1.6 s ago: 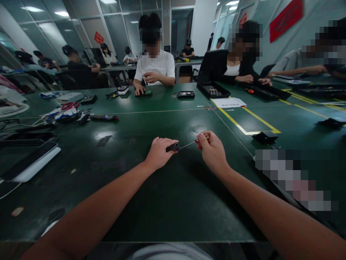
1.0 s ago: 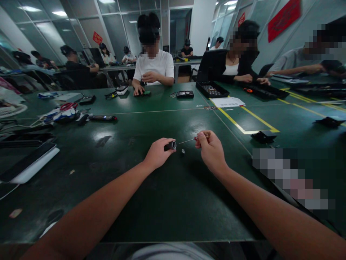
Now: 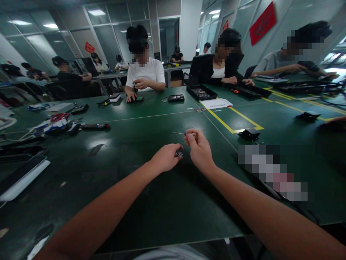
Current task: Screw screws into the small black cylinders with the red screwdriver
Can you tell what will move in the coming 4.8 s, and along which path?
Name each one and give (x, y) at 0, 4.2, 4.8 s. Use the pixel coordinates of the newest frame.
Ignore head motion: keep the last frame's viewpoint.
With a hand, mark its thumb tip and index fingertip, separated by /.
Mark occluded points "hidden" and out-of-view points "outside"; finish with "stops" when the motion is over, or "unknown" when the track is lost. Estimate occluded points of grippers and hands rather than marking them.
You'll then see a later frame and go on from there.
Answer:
small black cylinder with silver rim: (176, 153) (33, 183) (144, 147)
red screwdriver: (187, 134) (179, 143) (180, 144)
left hand: (181, 157)/(183, 152) (38, 178)/(38, 171) (146, 148)/(151, 141)
right hand: (189, 134)/(187, 132) (179, 140)/(177, 142) (180, 142)/(178, 137)

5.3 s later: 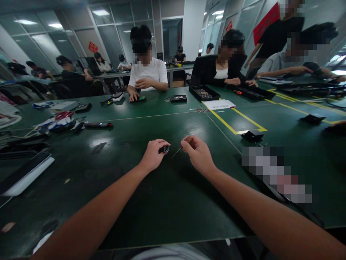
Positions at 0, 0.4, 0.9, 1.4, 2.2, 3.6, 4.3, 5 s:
right hand: (181, 141)/(183, 144) (182, 141)/(182, 139) (183, 141)/(182, 139) (178, 147)/(177, 143) (185, 142)/(179, 142) (182, 145)/(182, 142) (187, 135)/(186, 141) (186, 137)/(185, 140)

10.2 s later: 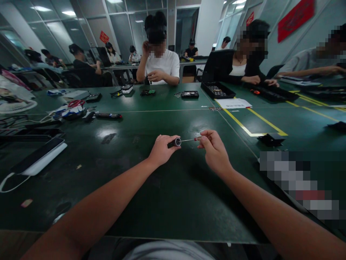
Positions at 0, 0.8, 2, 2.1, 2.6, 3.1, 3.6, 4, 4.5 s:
right hand: (202, 136)/(200, 135) (202, 135)/(199, 137) (202, 134)/(198, 136) (203, 133)/(197, 138) (201, 136)/(195, 139) (205, 131)/(203, 138) (202, 133)/(199, 135) (202, 136)/(195, 141) (200, 137)/(195, 141)

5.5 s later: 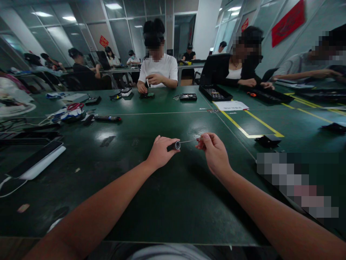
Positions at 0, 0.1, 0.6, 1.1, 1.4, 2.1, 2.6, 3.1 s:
small black cylinder with silver rim: (174, 146) (174, 146) (173, 145) (173, 146) (173, 146) (173, 147) (170, 140) (180, 147)
red screwdriver: (198, 139) (198, 139) (195, 140) (195, 141) (196, 142) (198, 141) (199, 141) (205, 135)
small round metal insert: (178, 145) (178, 145) (177, 144) (177, 145) (177, 145) (181, 150) (184, 151) (186, 148)
left hand: (179, 150)/(180, 141) (179, 150)/(180, 141) (178, 148)/(178, 140) (177, 149)/(178, 141) (177, 149)/(178, 142) (179, 152)/(178, 143) (176, 142)/(175, 133) (187, 150)/(187, 146)
right hand: (204, 133)/(201, 138) (203, 134)/(200, 138) (198, 138)/(196, 139) (200, 138)/(198, 140) (200, 137)/(198, 141) (202, 137)/(200, 140) (203, 136)/(200, 139) (212, 132)/(207, 134)

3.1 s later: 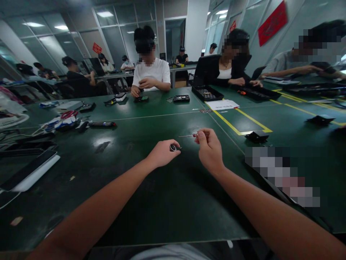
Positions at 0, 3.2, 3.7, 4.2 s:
red screwdriver: (195, 135) (188, 141) stops
right hand: (201, 132)/(197, 134) (190, 137)/(188, 141) stops

